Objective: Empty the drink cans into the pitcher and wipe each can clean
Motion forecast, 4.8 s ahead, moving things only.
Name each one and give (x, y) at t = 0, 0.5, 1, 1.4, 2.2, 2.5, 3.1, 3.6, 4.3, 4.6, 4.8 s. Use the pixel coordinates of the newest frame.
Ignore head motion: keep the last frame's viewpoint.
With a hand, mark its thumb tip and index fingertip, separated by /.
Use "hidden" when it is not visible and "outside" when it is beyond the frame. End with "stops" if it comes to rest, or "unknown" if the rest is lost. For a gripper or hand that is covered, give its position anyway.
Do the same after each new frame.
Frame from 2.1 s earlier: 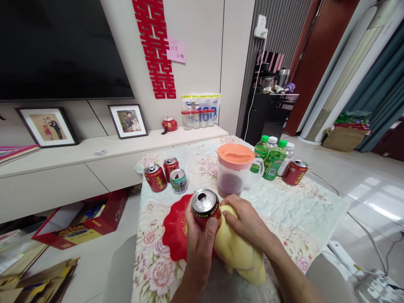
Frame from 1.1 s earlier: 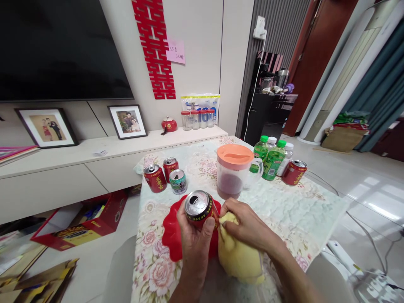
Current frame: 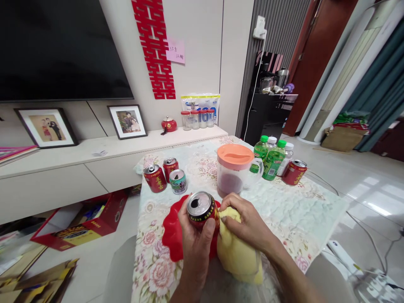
red drink can with dark rim band: (203, 212) (208, 213) (202, 212) (206, 214) (207, 213) (210, 214) (202, 213) (204, 214) (209, 213) (222, 211) (257, 198)
yellow cloth: (239, 248) (239, 245) (239, 251) (239, 247) (239, 249) (239, 246) (239, 255) (242, 252) (246, 237) stops
left hand: (209, 215)/(192, 199) (219, 217)/(200, 199) (209, 214)/(194, 200) (217, 216)/(199, 201) (211, 216)/(197, 199) (217, 216)/(201, 200) (207, 214)/(192, 200) (208, 217)/(193, 200) (208, 222)/(196, 201) (209, 230)/(201, 200) (234, 233)/(224, 205)
right hand: (229, 219)/(222, 214) (229, 212)/(226, 208) (229, 225)/(222, 222) (229, 216)/(224, 213) (229, 216)/(225, 213) (229, 212)/(226, 211) (227, 234)/(220, 231) (231, 220)/(229, 221) (211, 233)/(209, 194) (216, 231)/(222, 188) (243, 213)/(254, 178)

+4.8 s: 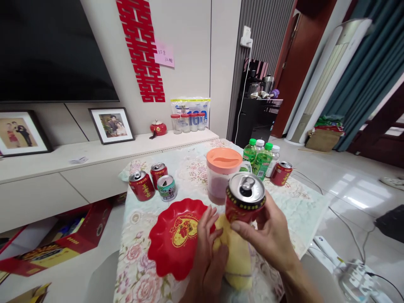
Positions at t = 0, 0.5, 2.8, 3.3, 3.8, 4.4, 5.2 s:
red drink can with dark rim band: (245, 202) (280, 178) (271, 181) stops
red drink can with yellow lettering: (141, 186) (141, 186) (141, 186) (127, 188) (179, 201) (187, 210) (187, 210)
left hand: (223, 240)/(213, 210) (244, 272)/(238, 229) (149, 189)/(117, 180) (143, 186)/(119, 181) (189, 204)/(172, 192) (194, 218)/(180, 201) (190, 222)/(177, 203)
right hand: (231, 219)/(242, 181) (268, 183)/(278, 179) (274, 193)/(276, 201) (270, 192)/(273, 199) (268, 192)/(271, 198) (252, 188)/(252, 181) (243, 164)/(249, 177)

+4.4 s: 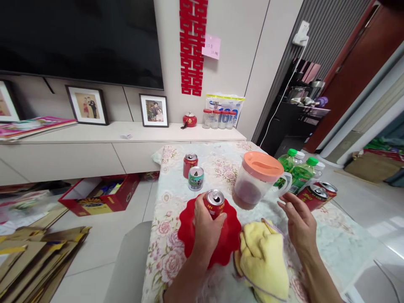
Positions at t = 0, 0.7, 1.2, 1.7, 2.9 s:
clear pitcher with orange lid: (256, 181) (254, 181) (265, 188) (263, 195) (255, 198)
right hand: (287, 202)/(286, 195) (284, 175)/(287, 190) (295, 171)/(311, 188) (289, 170)/(298, 182) (265, 174)/(278, 182)

